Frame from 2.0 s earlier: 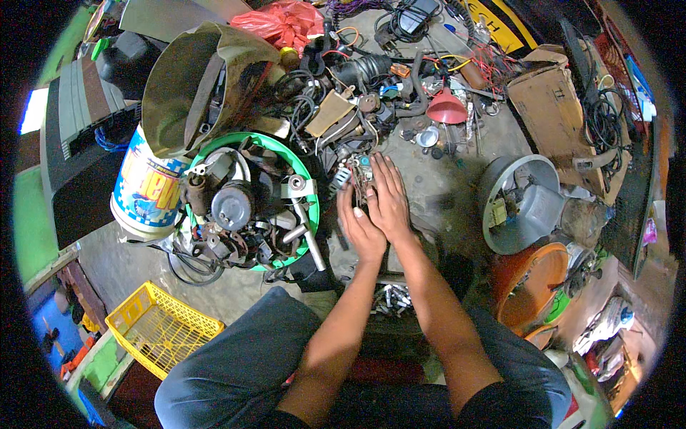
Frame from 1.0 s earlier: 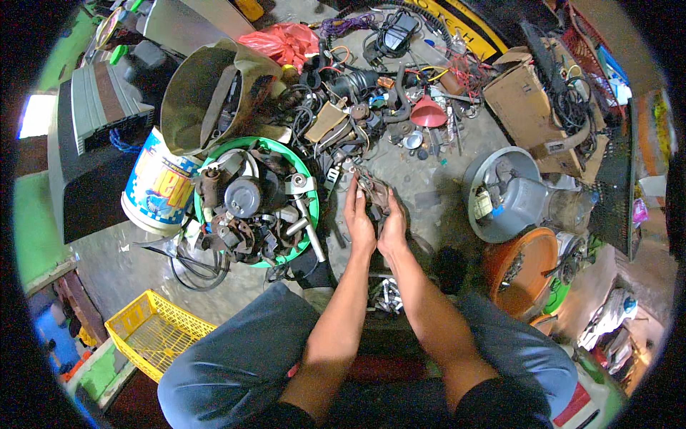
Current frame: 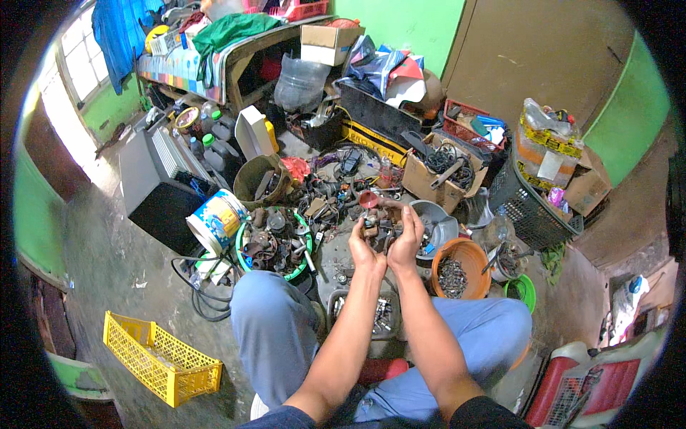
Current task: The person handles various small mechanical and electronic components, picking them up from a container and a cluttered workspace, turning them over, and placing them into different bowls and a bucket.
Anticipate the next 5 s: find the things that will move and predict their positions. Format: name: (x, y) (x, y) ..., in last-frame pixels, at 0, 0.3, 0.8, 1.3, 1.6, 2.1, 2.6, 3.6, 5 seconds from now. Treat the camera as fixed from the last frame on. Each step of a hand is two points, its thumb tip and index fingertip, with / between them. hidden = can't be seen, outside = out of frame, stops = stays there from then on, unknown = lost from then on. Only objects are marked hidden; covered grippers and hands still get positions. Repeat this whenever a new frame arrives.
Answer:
handful of small mixed parts: (382, 225) (386, 247) (371, 206) (354, 198) (358, 193) (362, 190) (296, 198) (247, 209) (378, 206)
small metal fitting: hidden hidden hidden hidden hidden (387, 178) (358, 173) (296, 238) hidden
black square module: (375, 250) (387, 258) (367, 222) (352, 214) (355, 205) (360, 202) (296, 211) (250, 221) (379, 220)
left hand: (360, 220)/(374, 213) (369, 236)/(385, 226) (351, 192)/(370, 184) (340, 187)/(356, 180) (344, 180)/(360, 175) (349, 181)/(364, 172) (280, 186)/(295, 180) (225, 209)/(235, 200) (368, 193)/(384, 191)
right hand: (408, 208)/(389, 205) (429, 201)/(404, 197) (415, 171)/(402, 174) (376, 206)/(369, 185) (382, 197)/(378, 181) (394, 179)/(396, 176) (356, 175)/(356, 177) (292, 242)/(292, 240) (388, 202)/(388, 196)

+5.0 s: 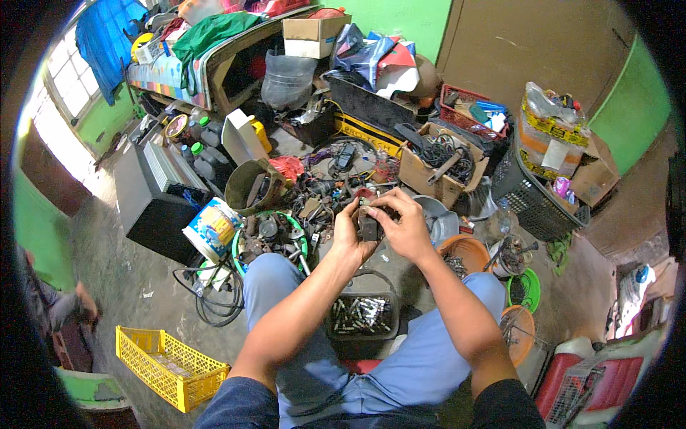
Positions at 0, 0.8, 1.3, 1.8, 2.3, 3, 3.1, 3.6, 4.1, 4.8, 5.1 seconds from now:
handful of small mixed parts: (366, 212) (381, 211) (354, 207) (225, 224) (216, 246) (220, 240) (225, 238) (256, 224) (332, 218) (392, 207) (391, 204)
curved rusty metal bracket: (370, 202) (386, 195) (372, 184) (289, 199) (262, 241) (267, 248) (269, 247) hidden hidden hidden hidden
black square module: (368, 227) (381, 220) (355, 217) (227, 231) (219, 253) (223, 247) (228, 245) (255, 232) (333, 226) (456, 196) (472, 198)
left hand: (355, 199)/(371, 196) (367, 198)/(382, 191) (332, 193)/(350, 192) (204, 215)/(219, 207) (198, 239)/(210, 232) (205, 231)/(217, 224) (210, 229)/(223, 221) (241, 215)/(255, 205) (321, 202)/(337, 195) (383, 192)/(398, 188) (382, 190)/(397, 187)
right hand: (373, 212)/(373, 205) (401, 202)/(404, 198) (387, 190)/(393, 190) (298, 191)/(300, 191) (263, 234)/(271, 238) (274, 237)/(277, 243) (277, 238)/(279, 244) (303, 214)/(299, 217) (336, 242)/(335, 211) (473, 194)/(460, 194) (485, 193)/(471, 194)

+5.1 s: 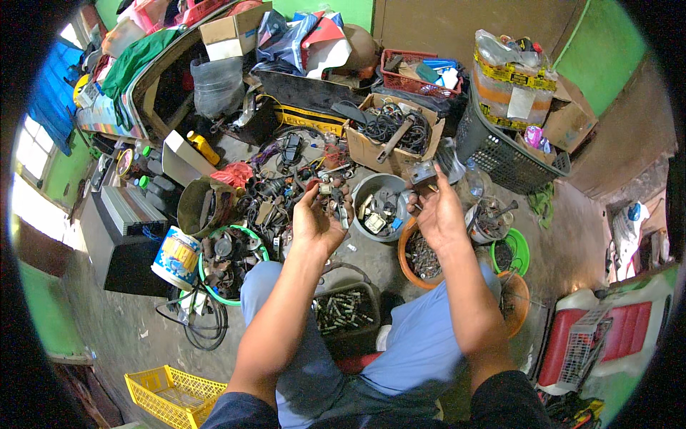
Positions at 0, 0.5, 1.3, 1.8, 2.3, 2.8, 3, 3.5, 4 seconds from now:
handful of small mixed parts: (331, 199) (336, 192) (330, 197) (311, 218) (320, 215) (333, 211) stops
black square module: (423, 175) (412, 186) hidden hidden hidden hidden hidden hidden hidden
small silver round part: hidden hidden (332, 184) (323, 189) (411, 144) (392, 174) hidden hidden hidden
small white-tipped metal plug: hidden hidden (335, 209) (316, 228) (327, 225) hidden hidden hidden hidden
left hand: (318, 186)/(333, 180) (324, 177)/(344, 179) (322, 180)/(338, 177) (300, 193)/(319, 188) (311, 199)/(324, 186) (331, 190)/(340, 192) (338, 188)/(346, 192) (334, 186)/(343, 192) (335, 189)/(347, 197)
right hand: (438, 167)/(421, 170) (398, 175)/(409, 180) (353, 186)/(350, 175) (330, 199)/(334, 182) (407, 145)/(411, 137) (384, 179)/(394, 170) (384, 176)/(393, 164) (346, 202)/(346, 189) (349, 197)/(354, 188)

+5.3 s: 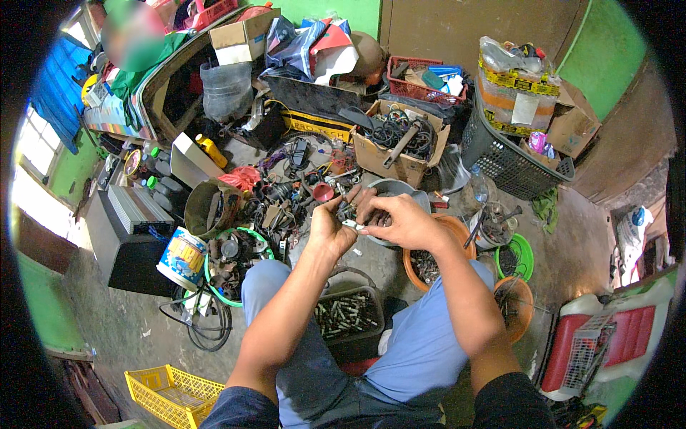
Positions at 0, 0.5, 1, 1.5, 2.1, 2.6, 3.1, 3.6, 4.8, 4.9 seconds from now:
small white-tipped metal plug: (353, 225) (361, 214) (418, 186) hidden hidden hidden hidden hidden hidden hidden
small dark round cap: hidden hidden hidden hidden (359, 217) (377, 192) (387, 182) (404, 185) hidden hidden
right hand: (366, 232)/(368, 219) (374, 211)/(370, 199) (413, 189)/(414, 181) (374, 209)/(372, 196) (363, 220)/(363, 208) (380, 190)/(374, 188) (396, 175)/(387, 177) (406, 173)/(404, 167) (367, 215)/(361, 201) (368, 214)/(363, 202)

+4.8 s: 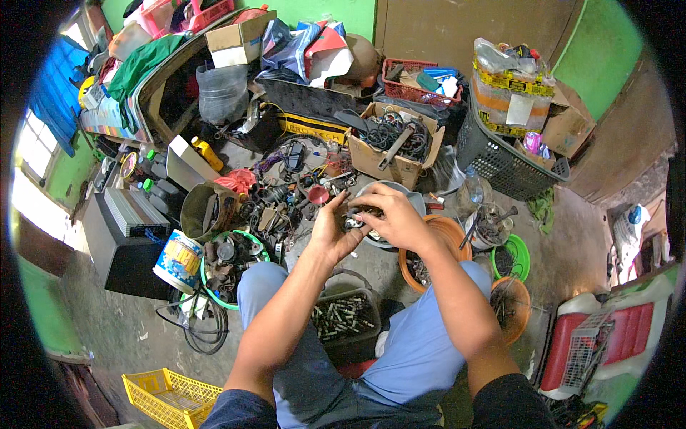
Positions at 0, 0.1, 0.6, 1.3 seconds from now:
small dark component: hidden hidden (363, 209) (392, 177)
right hand: (362, 217)/(356, 203) (363, 216)/(358, 203) (361, 213)/(363, 203) (388, 183)/(392, 168)

